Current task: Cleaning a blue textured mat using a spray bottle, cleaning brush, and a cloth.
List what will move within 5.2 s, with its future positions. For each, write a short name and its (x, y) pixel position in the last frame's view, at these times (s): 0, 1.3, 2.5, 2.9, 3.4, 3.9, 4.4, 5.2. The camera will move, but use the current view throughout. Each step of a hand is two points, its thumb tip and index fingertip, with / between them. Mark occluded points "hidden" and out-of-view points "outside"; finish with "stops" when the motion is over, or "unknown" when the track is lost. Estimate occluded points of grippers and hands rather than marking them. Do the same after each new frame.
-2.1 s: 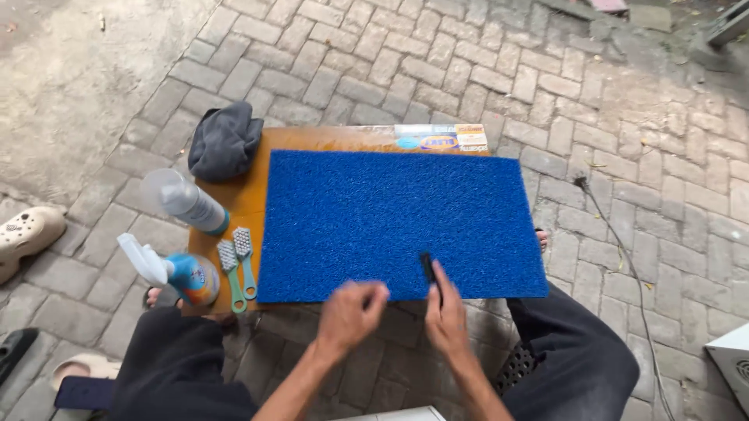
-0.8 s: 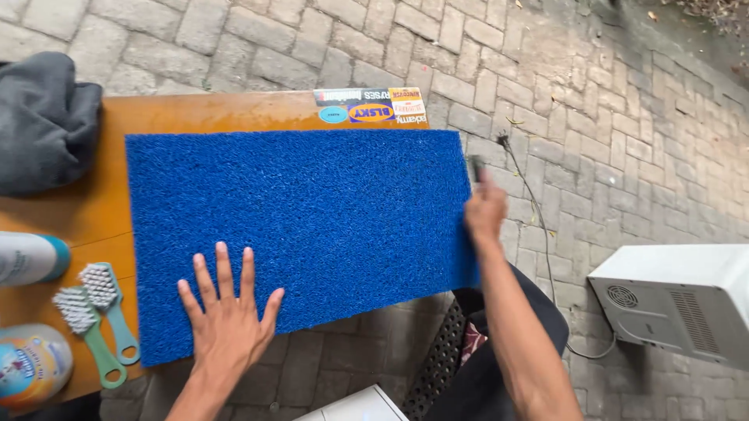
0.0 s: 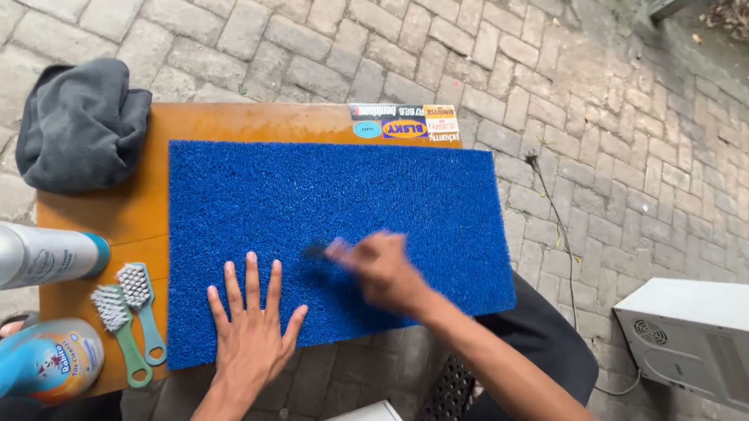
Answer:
black cleaning brush: (328, 253) (232, 294) (330, 293) (447, 260) (427, 274) (484, 232) (456, 249) (444, 246)
left hand: (303, 311)/(274, 265) (361, 368)/(339, 315) (311, 302)/(275, 255) (305, 294)/(273, 254) (296, 292)/(273, 256) (298, 289)/(276, 253) (286, 293)/(290, 255) (184, 157)/(115, 114)
right hand: (376, 257)/(363, 252) (285, 269)/(248, 264) (376, 295)/(362, 279) (449, 275)/(447, 268) (442, 289)/(435, 274) (470, 248)/(470, 228) (461, 274)/(459, 255) (453, 262)/(455, 240)

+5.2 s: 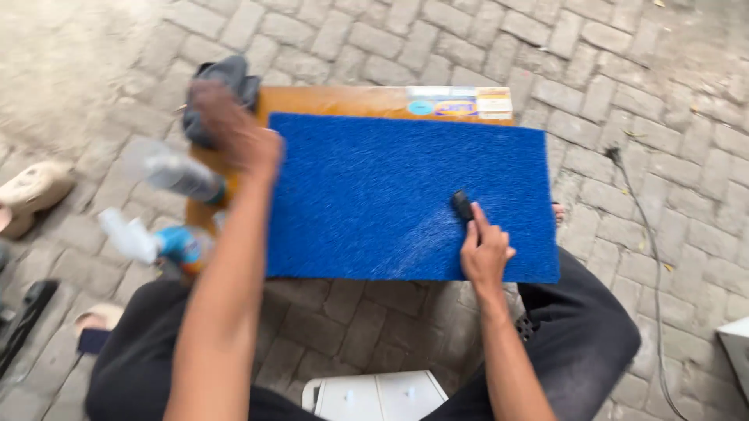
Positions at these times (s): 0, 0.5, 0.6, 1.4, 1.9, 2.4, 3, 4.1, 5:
black cleaning brush: (465, 210) (511, 222) (511, 219) (511, 223) (510, 226) (517, 224) (513, 223) (397, 263) (419, 236)
dark gray cloth: (227, 96) (450, 167) (453, 181) (407, 256) (458, 219) (351, 262) (434, 168) (324, 226) (314, 197)
left hand: (259, 121)/(218, 85) (426, 191)/(438, 158) (446, 226)/(465, 197) (398, 256)/(409, 247) (450, 268)/(472, 241) (346, 322)/(366, 293) (424, 225)/(438, 178) (286, 260)/(275, 224) (306, 238)/(309, 193)
right hand: (472, 225)/(476, 206) (514, 234)/(518, 221) (516, 233)/(519, 220) (516, 234)/(519, 220) (516, 237)/(518, 224) (520, 237)/(524, 226) (511, 237)/(522, 224) (419, 271)/(415, 245) (419, 263)/(423, 235)

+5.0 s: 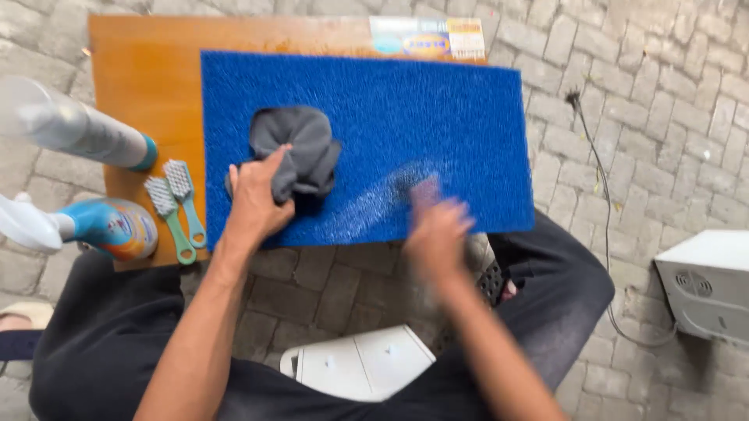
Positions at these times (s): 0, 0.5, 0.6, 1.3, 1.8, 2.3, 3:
black cleaning brush: (412, 192) (496, 166) (531, 159) (523, 162) (514, 159) (518, 147) (348, 221)
dark gray cloth: (293, 152) (404, 95) (468, 108) (303, 203) (415, 130) (326, 195) (316, 176)
left hand: (288, 198)/(289, 146) (375, 139)/(382, 87) (436, 147)/(447, 101) (288, 244)/(305, 200) (425, 170)/(428, 123) (341, 248)/(342, 209) (317, 224)/(306, 174)
right hand: (413, 220)/(416, 190) (487, 186)/(484, 174) (520, 177)/(534, 165) (519, 178)/(531, 164) (508, 178)/(522, 163) (506, 164)/(527, 147) (388, 222)/(373, 199)

